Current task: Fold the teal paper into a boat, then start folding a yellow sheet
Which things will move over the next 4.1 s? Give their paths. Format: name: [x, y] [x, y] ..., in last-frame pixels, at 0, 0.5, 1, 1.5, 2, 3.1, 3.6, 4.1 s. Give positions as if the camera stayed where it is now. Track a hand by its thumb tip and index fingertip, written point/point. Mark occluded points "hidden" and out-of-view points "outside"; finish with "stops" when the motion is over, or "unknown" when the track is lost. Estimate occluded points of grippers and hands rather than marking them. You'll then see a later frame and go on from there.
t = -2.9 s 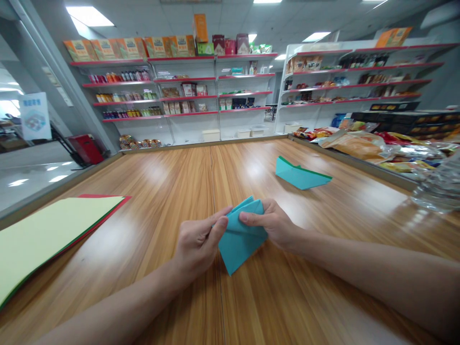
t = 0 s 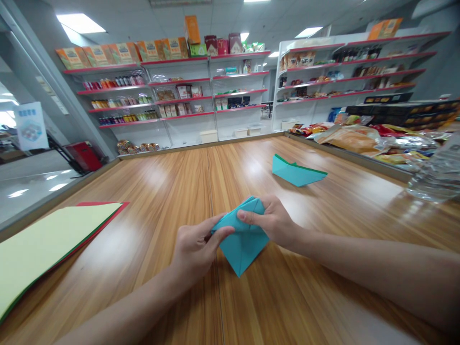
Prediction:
teal paper folded into a square: [242, 237] [242, 236] [240, 239] [241, 236] [242, 243] [225, 233] stops
left hand: [231, 228]/[233, 217] [228, 226]/[231, 214] [220, 224]/[230, 217] [230, 229]/[222, 243] [221, 230]/[210, 259] [216, 216]/[215, 229] [216, 219]/[214, 234] [214, 213]/[207, 235]

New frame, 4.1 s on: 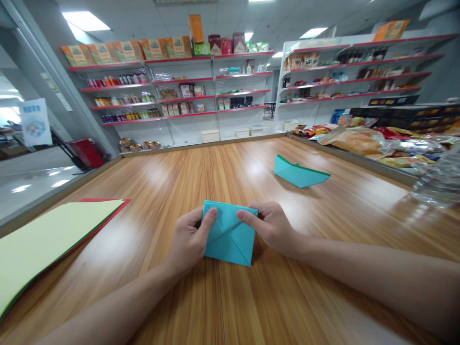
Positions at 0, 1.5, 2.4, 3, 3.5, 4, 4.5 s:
teal paper folded into a square: [229, 232] [227, 231] [237, 244] [226, 204] [223, 203] [230, 219] [233, 222]
left hand: [216, 212]/[209, 233] [215, 211]/[207, 232] [222, 221]/[212, 244] [216, 208]/[217, 229] [212, 207]/[210, 225] [217, 223]/[198, 242] [223, 217]/[223, 207]
right hand: [239, 214]/[254, 229] [243, 203]/[254, 222] [244, 197]/[248, 216] [231, 225]/[237, 250] [233, 230]/[244, 250] [255, 186]/[245, 207] [245, 199]/[251, 216]

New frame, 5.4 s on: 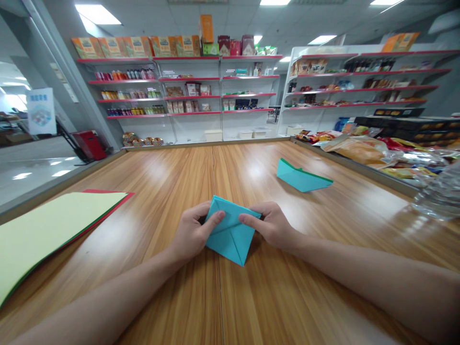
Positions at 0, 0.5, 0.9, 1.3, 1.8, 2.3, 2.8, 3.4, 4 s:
teal paper folded into a square: [231, 229] [229, 222] [235, 225] [237, 225] [238, 229] [243, 233] stops
left hand: [225, 212]/[224, 218] [224, 210]/[222, 212] [231, 215]/[226, 204] [231, 217]/[230, 222] [232, 218]/[227, 229] [226, 215]/[222, 239] [237, 225]/[230, 240] [232, 222]/[226, 242] [234, 224]/[232, 240]
right hand: [241, 217]/[254, 231] [241, 213]/[244, 222] [241, 208]/[242, 217] [242, 210]/[239, 218] [241, 212]/[242, 210] [244, 207]/[240, 217] [244, 210]/[248, 222] [244, 212]/[250, 220] [245, 210]/[259, 218]

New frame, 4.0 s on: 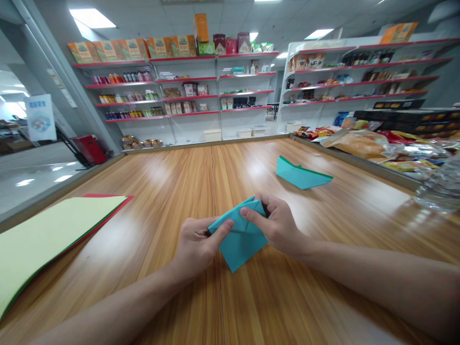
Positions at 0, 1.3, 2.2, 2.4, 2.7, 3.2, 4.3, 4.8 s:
teal paper folded into a square: [240, 233] [245, 251] [233, 212] [239, 216] [242, 217] [241, 218] [239, 221] [239, 236]
left hand: [232, 225]/[230, 240] [238, 234]/[223, 251] [222, 211]/[223, 223] [227, 217]/[225, 234] [230, 217]/[227, 234] [235, 221]/[230, 238] [233, 225]/[217, 244] [231, 215]/[231, 240]
right hand: [242, 210]/[256, 217] [235, 220]/[252, 230] [242, 214]/[230, 211] [235, 221]/[229, 209] [237, 221]/[234, 212] [238, 217]/[236, 212] [240, 205]/[237, 206] [238, 210]/[235, 218]

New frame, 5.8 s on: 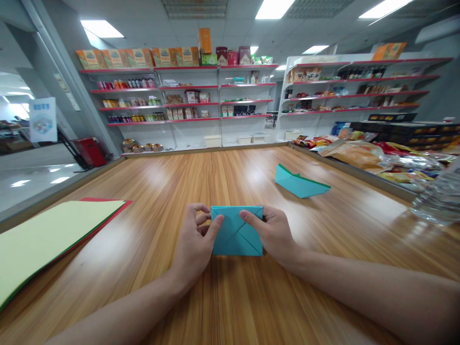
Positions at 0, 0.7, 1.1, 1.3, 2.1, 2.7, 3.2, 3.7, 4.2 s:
teal paper folded into a square: [237, 230] [234, 235] [233, 231] [233, 231] [236, 236] [228, 213] stops
left hand: [223, 216]/[213, 216] [219, 217]/[221, 229] [216, 210]/[212, 225] [217, 210]/[209, 226] [224, 216]/[210, 228] [217, 209]/[217, 208] [233, 224]/[231, 219] [236, 226]/[233, 224] [233, 226]/[230, 225]
right hand: [240, 212]/[245, 223] [243, 211]/[239, 226] [244, 209]/[238, 218] [244, 209]/[238, 219] [235, 225]/[229, 222] [247, 204]/[239, 217] [243, 208]/[249, 223] [235, 217]/[239, 231] [236, 219]/[237, 231]

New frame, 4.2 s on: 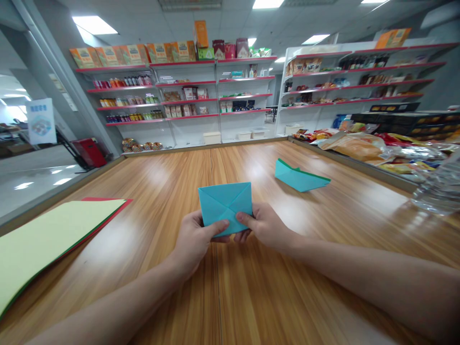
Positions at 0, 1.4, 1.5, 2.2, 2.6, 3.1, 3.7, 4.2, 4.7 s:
teal paper folded into a square: [226, 209] [225, 200] [225, 200] [219, 211] [219, 212] [216, 211] [221, 212] [221, 216] [217, 222]
left hand: [231, 220]/[229, 220] [220, 215]/[228, 215] [221, 217]/[229, 216] [225, 217]/[223, 215] [226, 220]/[221, 217] [223, 218]/[219, 215] [223, 210]/[219, 212] [215, 202]/[215, 212] [204, 196]/[202, 209]
right hand: [234, 213]/[236, 225] [240, 206]/[246, 229] [240, 206]/[246, 229] [230, 227]/[233, 249] [230, 230]/[239, 260] [226, 239]/[239, 260] [224, 235]/[237, 265] [224, 237]/[240, 269] [223, 243]/[243, 274]

